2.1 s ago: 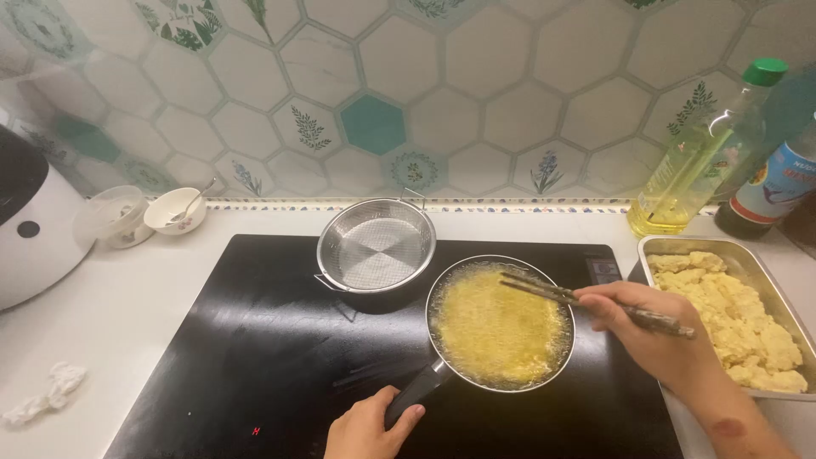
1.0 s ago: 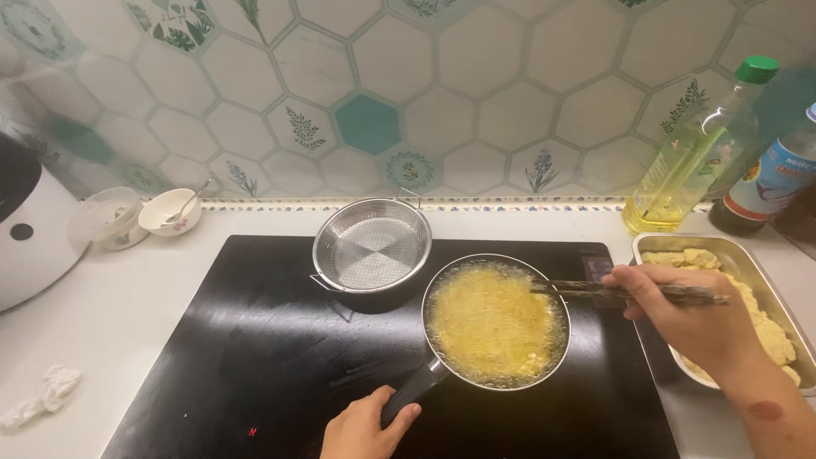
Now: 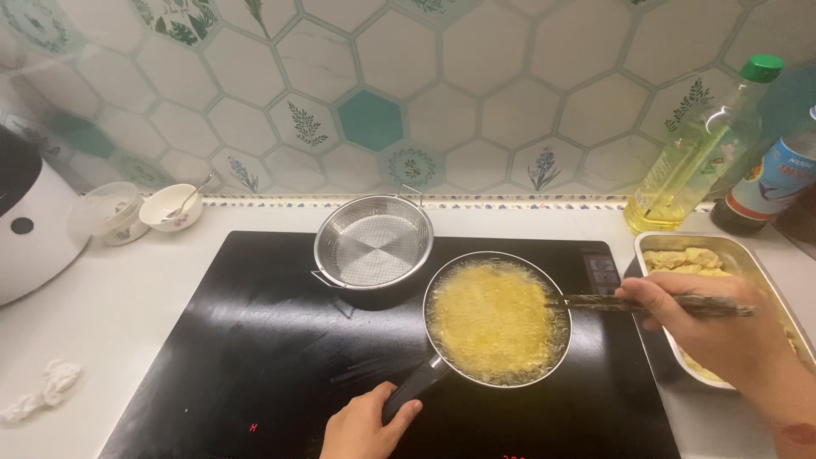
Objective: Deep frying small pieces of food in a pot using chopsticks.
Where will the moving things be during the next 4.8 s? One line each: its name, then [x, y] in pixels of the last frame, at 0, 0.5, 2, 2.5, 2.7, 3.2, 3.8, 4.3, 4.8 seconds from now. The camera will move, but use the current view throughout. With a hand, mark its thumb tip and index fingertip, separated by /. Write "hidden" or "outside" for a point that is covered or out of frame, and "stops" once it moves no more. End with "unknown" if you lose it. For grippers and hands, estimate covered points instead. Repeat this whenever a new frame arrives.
pair of dark chopsticks: [648, 305] [606, 326] [592, 327] [585, 304] [564, 319] [546, 338] [536, 337] [582, 324] [576, 346]
left hand: [417, 406]/[399, 411] [418, 404]/[399, 408] [417, 407]/[399, 411] [418, 407]/[400, 412] [418, 405]/[401, 409] [419, 405]/[400, 409] [417, 404]/[397, 401] [416, 421]/[390, 419] [408, 424]/[386, 413]
right hand: [635, 290]/[627, 289] [595, 333]/[588, 328] [570, 335]/[566, 321] [578, 300]/[569, 298] [548, 320]/[543, 316] [524, 339]/[528, 326] [520, 339]/[520, 329] [632, 304]/[589, 320] [592, 327]/[576, 335]

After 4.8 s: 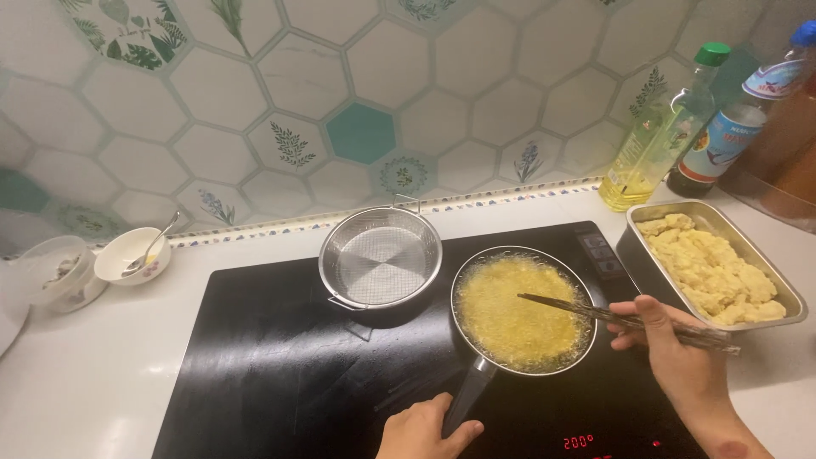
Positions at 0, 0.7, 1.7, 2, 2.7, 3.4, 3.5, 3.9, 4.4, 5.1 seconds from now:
pair of dark chopsticks: [626, 321] [614, 298] [592, 325] [585, 324] [629, 299] [630, 306] [622, 309] [610, 311] [623, 287] [634, 262]
right hand: [643, 301]/[619, 311] [642, 271]/[611, 290] [572, 328]/[572, 315] [563, 330]/[560, 307] [655, 276]/[631, 291] [629, 293]/[624, 293] [620, 297]/[616, 295] [602, 305]/[602, 300] [618, 285]/[609, 278] [651, 231]/[630, 253]

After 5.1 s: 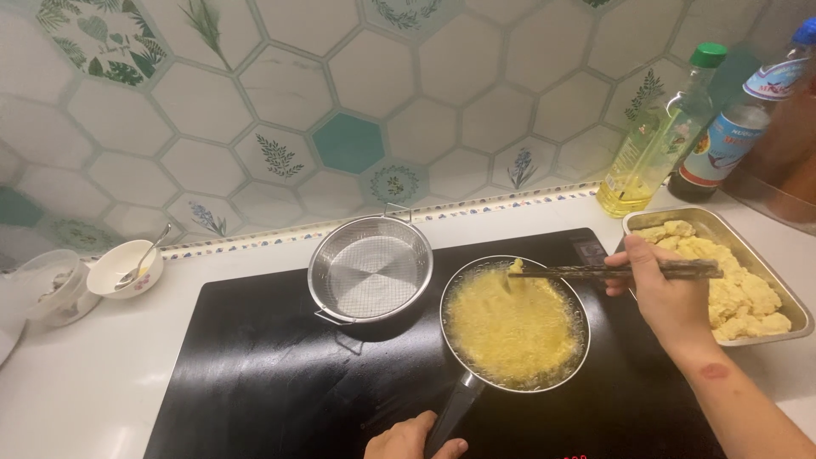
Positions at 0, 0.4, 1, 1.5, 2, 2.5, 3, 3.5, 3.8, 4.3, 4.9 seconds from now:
pair of dark chopsticks: [616, 272] [600, 301] [627, 321] [576, 333] [605, 301] [577, 333] [568, 346] [557, 344] [554, 341] [537, 348] [574, 321]
right hand: [632, 240]/[613, 262] [618, 291]/[601, 298] [624, 306]/[619, 310] [551, 349]/[551, 331] [637, 280]/[607, 295] [566, 339]/[563, 327] [556, 356]/[547, 341] [546, 353]/[540, 342] [542, 347]/[538, 336] [519, 352]/[515, 334] [596, 303]/[574, 312]

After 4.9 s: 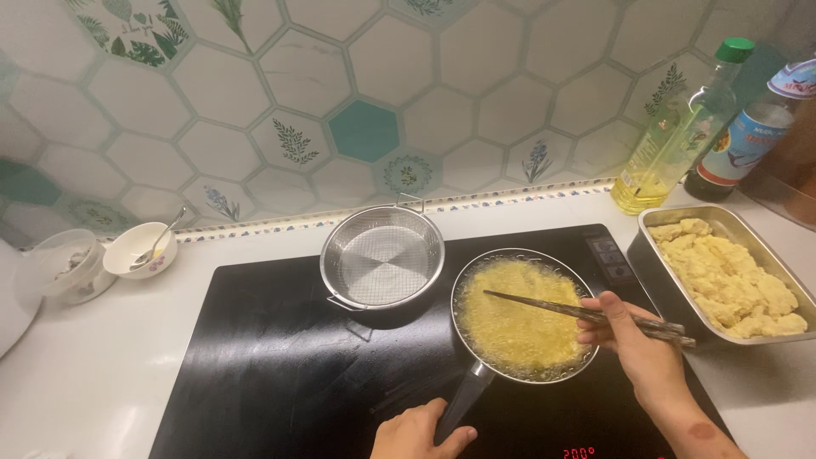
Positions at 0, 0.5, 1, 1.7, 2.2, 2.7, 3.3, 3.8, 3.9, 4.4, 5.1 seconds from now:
pair of dark chopsticks: [587, 315] [554, 336] [586, 356] [577, 333] [592, 319] [625, 384] [626, 360] [591, 378] [609, 364] [622, 345] [595, 354]
long battered food piece: hidden hidden hidden hidden [482, 319] [489, 339] [489, 339] [489, 339] [489, 339] [489, 341] hidden
right hand: [609, 298]/[586, 307] [541, 340]/[534, 328] [568, 366]/[564, 347] [571, 317]/[561, 325] [617, 296]/[591, 312] [624, 375]/[616, 379] [607, 355]/[605, 349] [567, 388]/[570, 367] [596, 369]/[589, 355] [671, 315]/[622, 344] [584, 357]/[579, 346]

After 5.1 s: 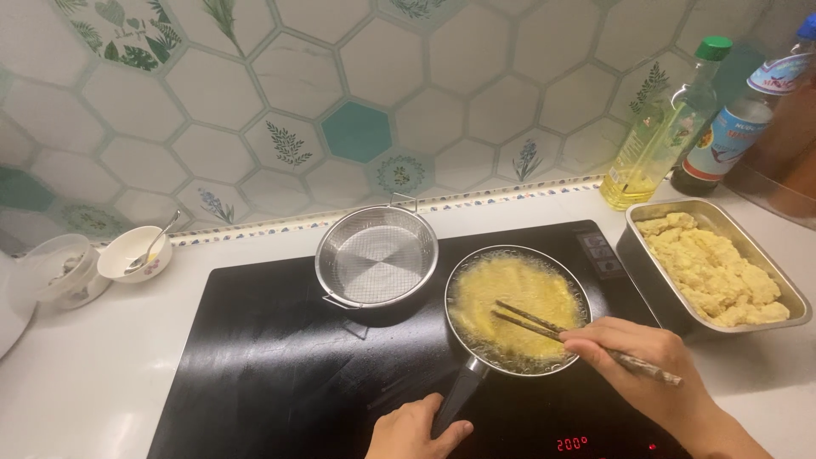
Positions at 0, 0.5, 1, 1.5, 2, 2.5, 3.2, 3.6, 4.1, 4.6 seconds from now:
pair of dark chopsticks: [585, 343] [577, 360] [566, 345] [601, 322] [623, 324] [644, 326] [622, 376] [647, 322] [641, 338] [666, 334]
right hand: [574, 346]/[569, 336] [562, 358]/[558, 346] [570, 330]/[549, 333] [616, 307]/[595, 310] [628, 311]/[608, 311] [632, 325]/[625, 324] [599, 386]/[593, 370] [677, 282]/[649, 296] [651, 317]/[627, 328] [650, 350]/[638, 342]

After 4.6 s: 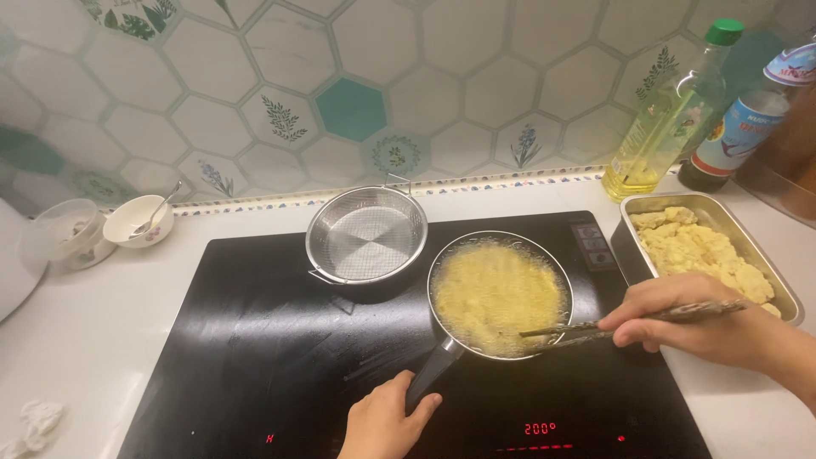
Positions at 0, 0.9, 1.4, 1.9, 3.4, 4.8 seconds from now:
pair of dark chopsticks: [631, 323] [616, 286] [627, 281] [654, 278] [636, 252] [620, 265]
small battered food piece: [525, 340] [507, 336] [513, 331] hidden hidden hidden
small battered food piece: hidden hidden hidden [542, 309] [529, 316] [526, 304]
right hand: [613, 338]/[604, 329] [633, 238]/[616, 274] [628, 237]/[624, 269] [639, 281]/[638, 276] [633, 216]/[627, 242] [604, 247]/[606, 265]

